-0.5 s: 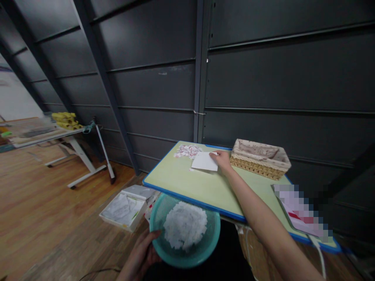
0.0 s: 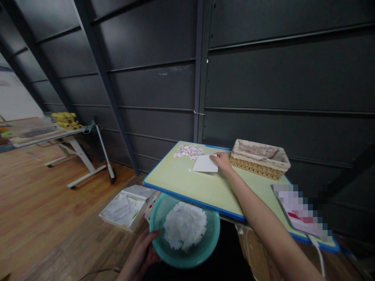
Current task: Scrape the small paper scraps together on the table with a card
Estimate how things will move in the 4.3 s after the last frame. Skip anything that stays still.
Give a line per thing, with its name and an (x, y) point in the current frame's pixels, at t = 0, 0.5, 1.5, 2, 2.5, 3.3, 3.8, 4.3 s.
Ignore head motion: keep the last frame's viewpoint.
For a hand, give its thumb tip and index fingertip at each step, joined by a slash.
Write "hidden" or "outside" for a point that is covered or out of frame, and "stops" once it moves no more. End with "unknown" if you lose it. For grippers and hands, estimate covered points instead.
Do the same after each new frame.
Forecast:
white card: (204, 164) (200, 166) (207, 153) (203, 157) (203, 157) (205, 161) (201, 164) (201, 166)
small white paper scrap: hidden hidden hidden hidden (194, 166) (191, 171) (188, 173) (186, 175)
right hand: (210, 157)/(210, 158) (206, 159)/(206, 161) (214, 150)/(214, 149) (210, 153)/(208, 152) (211, 151)/(210, 150) (212, 154)/(210, 155) (209, 155)/(207, 156) (207, 157)/(206, 158)

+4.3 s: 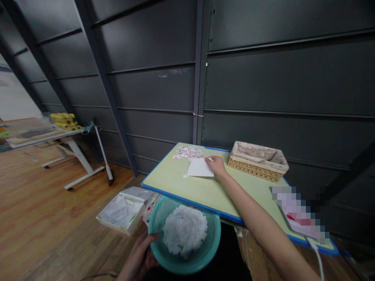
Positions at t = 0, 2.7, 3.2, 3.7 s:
white card: (200, 168) (190, 172) (198, 171) (206, 172)
small white paper scrap: (185, 176) (175, 185) (183, 184) (187, 180)
right hand: (206, 158)/(205, 160) (194, 162)/(194, 164) (202, 161)/(201, 162) (206, 161)/(206, 163)

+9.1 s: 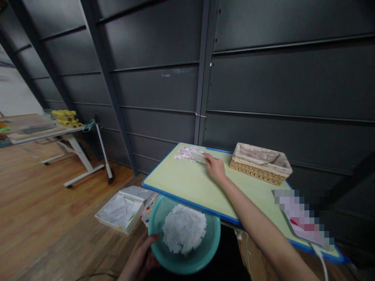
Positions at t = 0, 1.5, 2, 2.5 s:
right hand: (206, 159)/(203, 155) (212, 156)/(211, 152) stops

